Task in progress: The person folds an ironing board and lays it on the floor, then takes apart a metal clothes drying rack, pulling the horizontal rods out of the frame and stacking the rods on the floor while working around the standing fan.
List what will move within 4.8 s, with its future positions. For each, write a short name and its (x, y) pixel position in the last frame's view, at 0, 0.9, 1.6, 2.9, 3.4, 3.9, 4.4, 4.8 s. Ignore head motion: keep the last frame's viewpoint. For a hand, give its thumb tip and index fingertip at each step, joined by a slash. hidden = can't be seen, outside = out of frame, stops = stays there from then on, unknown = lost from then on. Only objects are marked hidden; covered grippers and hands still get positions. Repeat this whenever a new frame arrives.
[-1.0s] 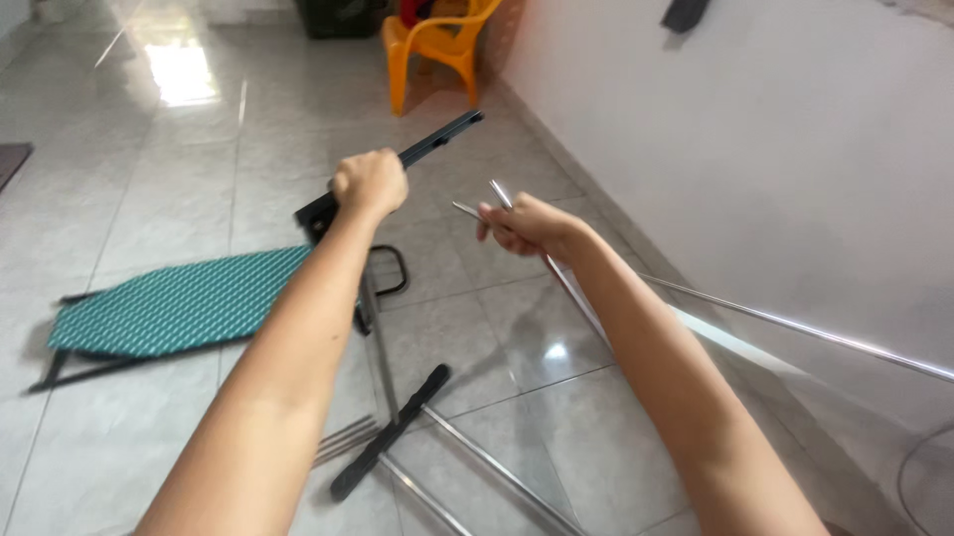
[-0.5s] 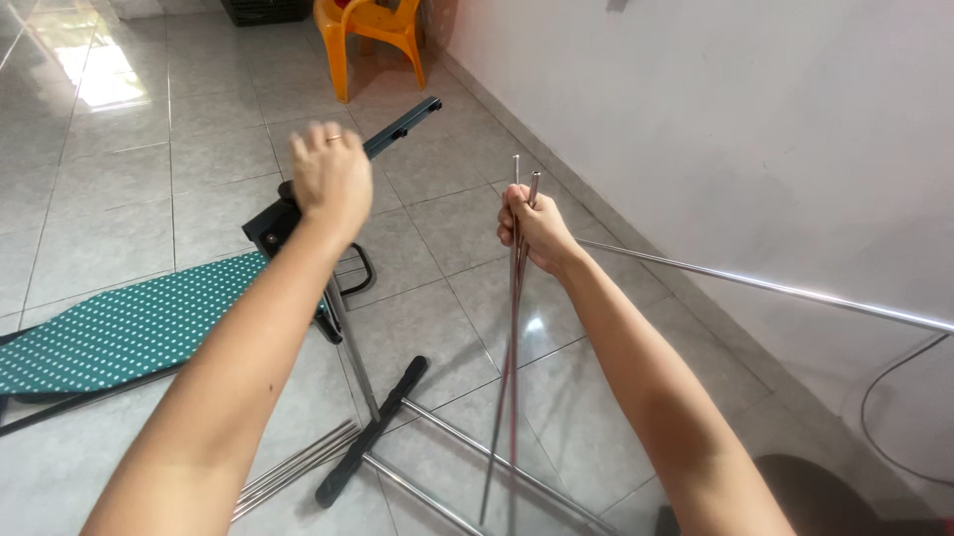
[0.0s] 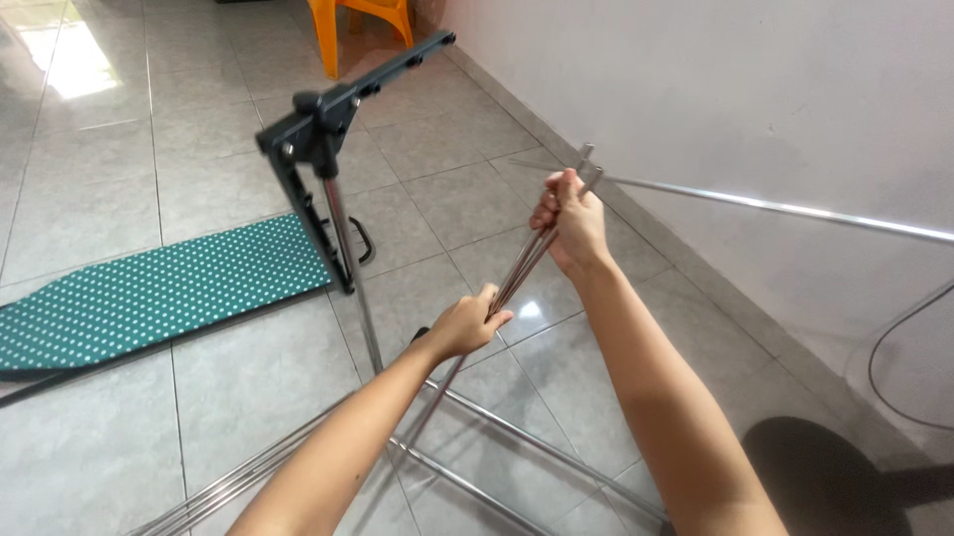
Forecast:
pair of thin metal rods: (474, 333) outside outside (209, 516) (206, 516) (206, 519) (156, 532) (156, 532)
left hand: (510, 314)/(494, 304) (312, 507)/(303, 507) (264, 500)/(264, 494) (269, 488)/(262, 459) (271, 484)/(256, 460) (275, 488)/(259, 463) (261, 484)/(258, 461) (267, 477)/(270, 454)
right hand: (572, 169)/(551, 184) (443, 358)/(452, 364) (326, 449)/(325, 446) (348, 423)/(343, 422) (347, 420)/(339, 415) (352, 423)/(343, 416) (353, 414)/(343, 411) (379, 436)/(383, 425)

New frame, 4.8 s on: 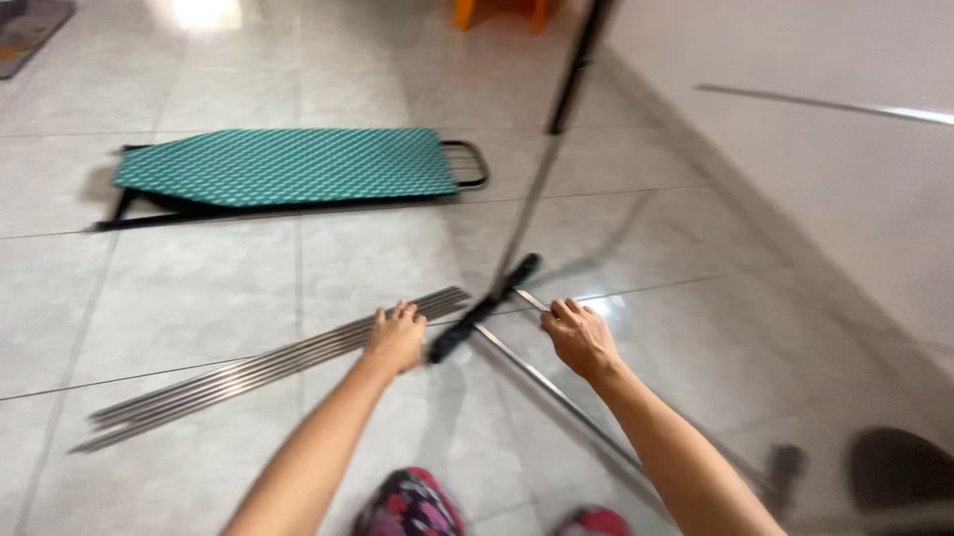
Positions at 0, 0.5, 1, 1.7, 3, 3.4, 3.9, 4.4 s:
single thin metal rod: (865, 109) (865, 109) (865, 109) (882, 199) (803, 161) (841, 174) outside (874, 270)
left hand: (416, 337)/(417, 319) (647, 299)/(667, 278) (775, 255)/(827, 240) outside outside outside outside outside
right hand: (541, 327)/(546, 319) (827, 384)/(840, 383) outside outside outside outside outside outside

